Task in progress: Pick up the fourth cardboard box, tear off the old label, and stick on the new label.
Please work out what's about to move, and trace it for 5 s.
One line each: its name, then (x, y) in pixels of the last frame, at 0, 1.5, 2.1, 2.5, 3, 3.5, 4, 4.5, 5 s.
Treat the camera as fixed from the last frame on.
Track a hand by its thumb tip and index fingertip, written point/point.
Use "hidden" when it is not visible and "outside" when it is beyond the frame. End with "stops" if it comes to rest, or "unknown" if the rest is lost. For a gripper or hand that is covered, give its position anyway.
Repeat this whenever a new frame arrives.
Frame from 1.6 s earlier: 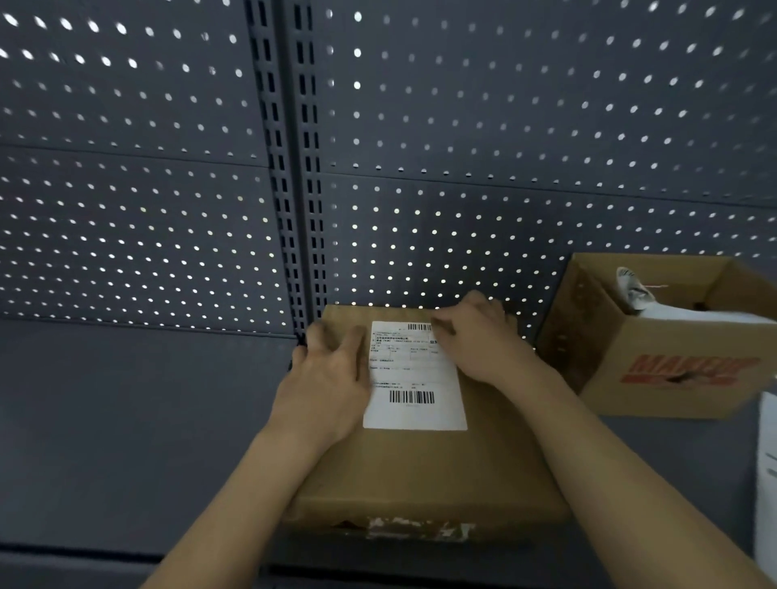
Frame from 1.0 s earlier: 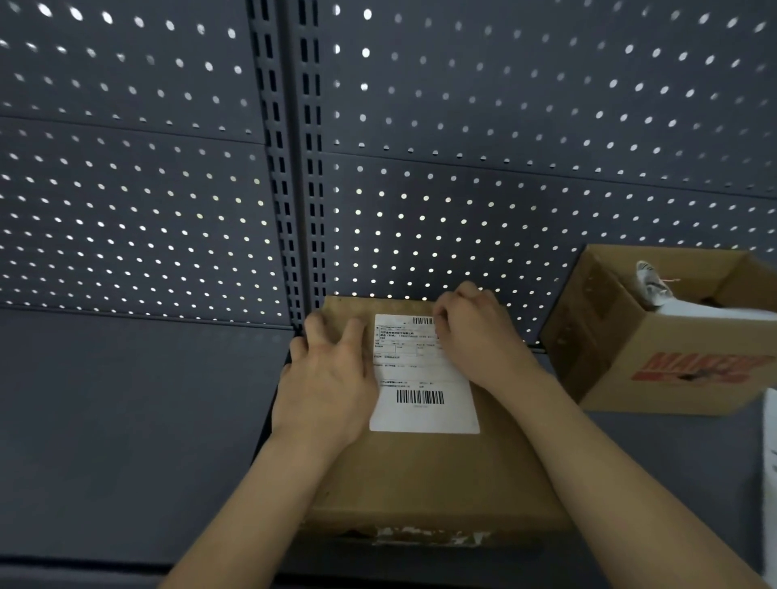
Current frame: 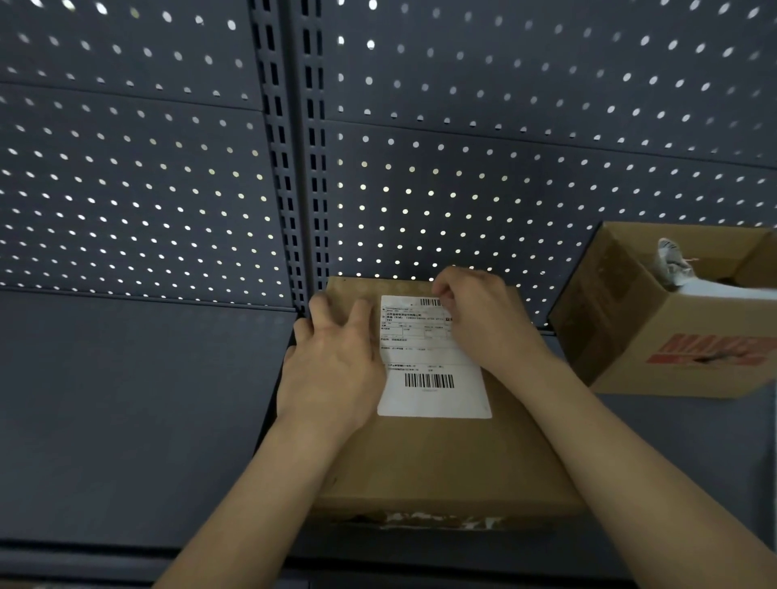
right hand: (457, 303)/(437, 294) (462, 290)/(444, 292) (463, 292)/(443, 280) (446, 290)/(441, 292) (449, 285)/(440, 279) (462, 290)/(445, 276) (459, 284)/(450, 278) (497, 292)/(507, 279) (466, 312)/(458, 309)

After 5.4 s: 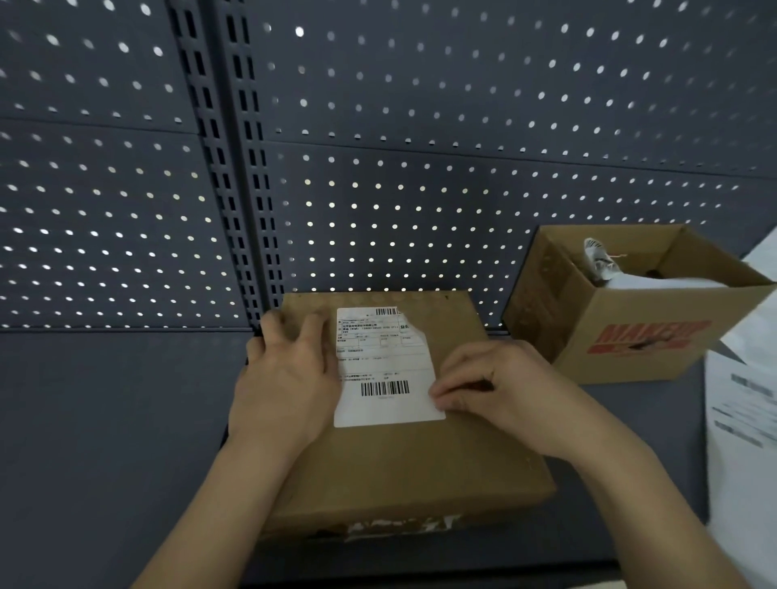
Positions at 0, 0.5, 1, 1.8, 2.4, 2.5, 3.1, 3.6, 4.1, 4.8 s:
right hand: (434, 398)/(421, 391) (448, 412)/(438, 421) (465, 440)/(447, 432) (452, 419)/(441, 425) (444, 410)/(439, 425) (448, 412)/(444, 427) (445, 415)/(444, 428) (465, 416)/(446, 428) (446, 409)/(439, 392) (453, 416)/(439, 404)

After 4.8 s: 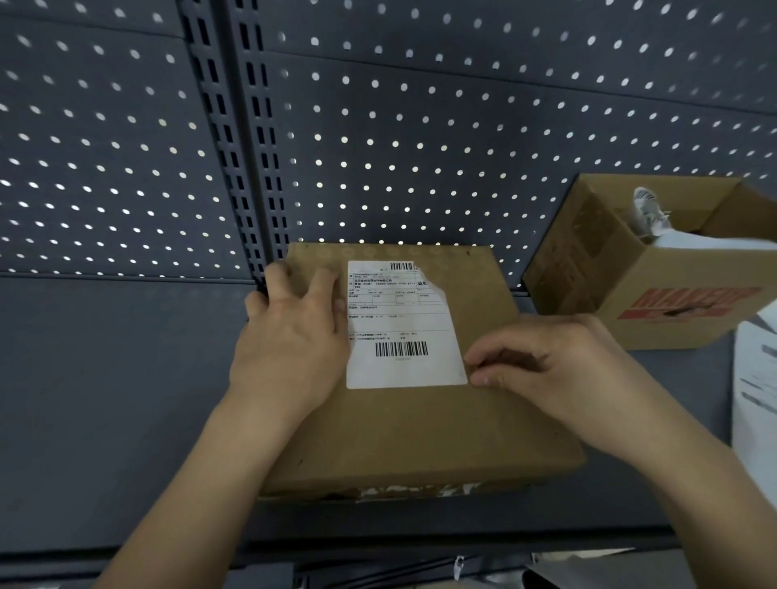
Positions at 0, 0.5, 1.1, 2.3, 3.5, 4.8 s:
right hand: (476, 381)/(462, 368) (510, 381)/(486, 386) (482, 371)/(474, 376) (463, 382)/(460, 387) (465, 374)/(465, 389) (472, 381)/(461, 384)

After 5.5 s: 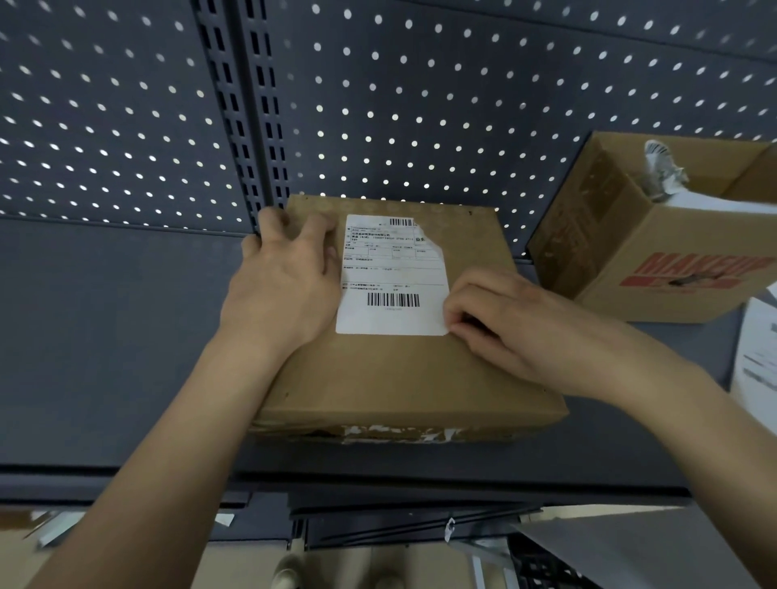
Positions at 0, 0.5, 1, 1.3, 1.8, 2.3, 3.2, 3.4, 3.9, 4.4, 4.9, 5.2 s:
old white shipping label: (392, 276) (392, 275) (392, 275) (392, 274) (389, 273) (386, 271) (386, 267) (385, 265) (386, 263) stops
left hand: (329, 245)/(328, 219) (328, 246)/(327, 221) (328, 246)/(327, 220) (328, 244)/(327, 219) (312, 254)/(326, 216) stops
right hand: (457, 324)/(458, 329) (458, 335)/(436, 315) (449, 306)/(444, 315) (448, 311)/(428, 272) (432, 301)/(425, 312) (430, 284)/(421, 295) (403, 299)/(400, 307) (406, 293)/(406, 300) (411, 287)/(408, 295) (418, 280)/(414, 289) (421, 264)/(416, 277) (426, 254)/(419, 265)

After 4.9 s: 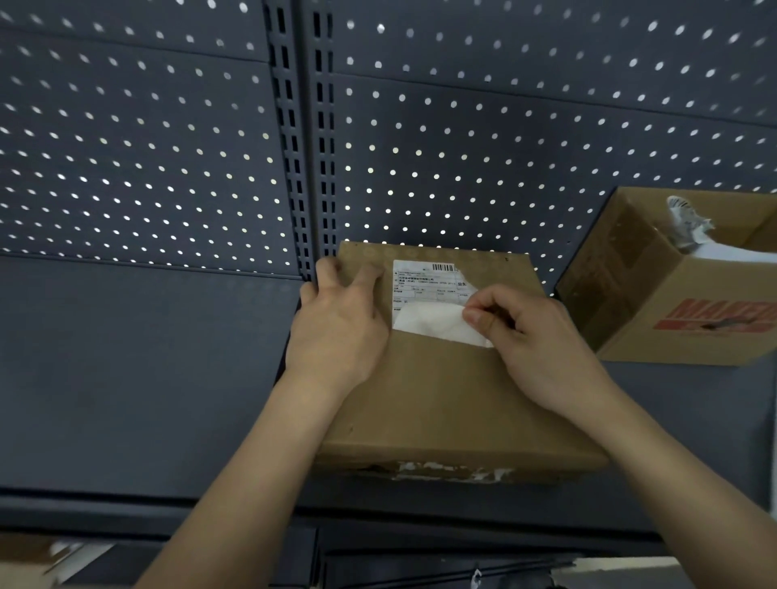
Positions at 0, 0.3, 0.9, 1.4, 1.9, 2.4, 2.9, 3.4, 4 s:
old white shipping label: (433, 305) (438, 304) (444, 294) (452, 287) (465, 271) (477, 261) (489, 252) (485, 220) (492, 238)
left hand: (359, 301)/(375, 261) (359, 300)/(375, 261) (361, 301)/(371, 261) (365, 298)/(374, 260) (367, 296)/(375, 259) (370, 293)/(378, 258) (373, 293)/(377, 258) (374, 290)/(379, 257) (388, 295)/(384, 270)
right hand: (467, 309)/(463, 321) (471, 300)/(466, 310) (476, 274)/(470, 285) (502, 259)/(488, 269) (522, 247)/(511, 255) (545, 242)/(532, 250) (573, 228)/(558, 235) (544, 223)/(551, 208) (532, 287)/(541, 261)

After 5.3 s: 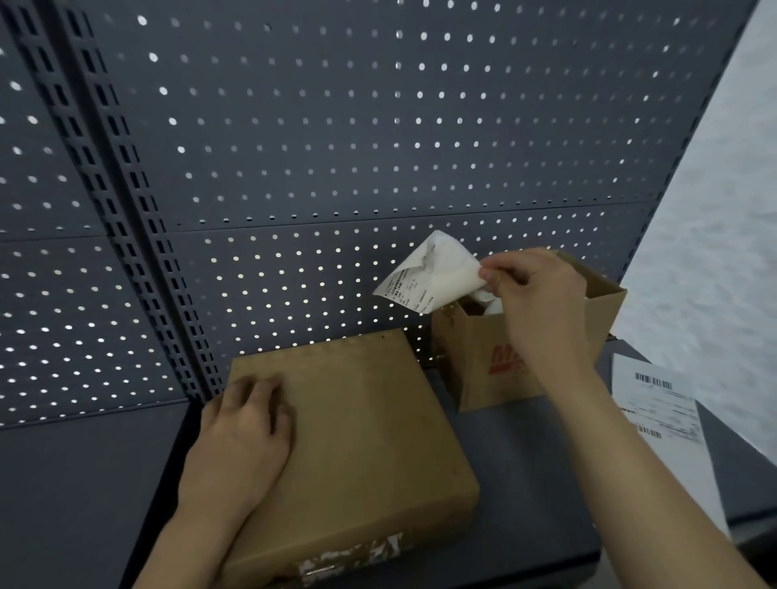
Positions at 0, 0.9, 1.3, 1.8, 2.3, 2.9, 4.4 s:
old white shipping label: (431, 273) (465, 273) (462, 278) (454, 285) (458, 286) (462, 282) (503, 289)
long backing strip with new label: (674, 455) (674, 455) (674, 455) (674, 455) (674, 455) (674, 455) (584, 501)
left hand: (282, 408)/(279, 385) (295, 410)/(290, 391) (295, 409)/(291, 391) (296, 409)/(291, 390) (304, 407)/(297, 387) (306, 407)/(298, 386) (664, 522)/(638, 509)
right hand: (492, 267)/(480, 261) (510, 284)/(479, 285) (482, 277)/(499, 310) (464, 304)/(470, 306) (473, 286)/(481, 309) (483, 280)/(472, 268) (752, 568)/(741, 538)

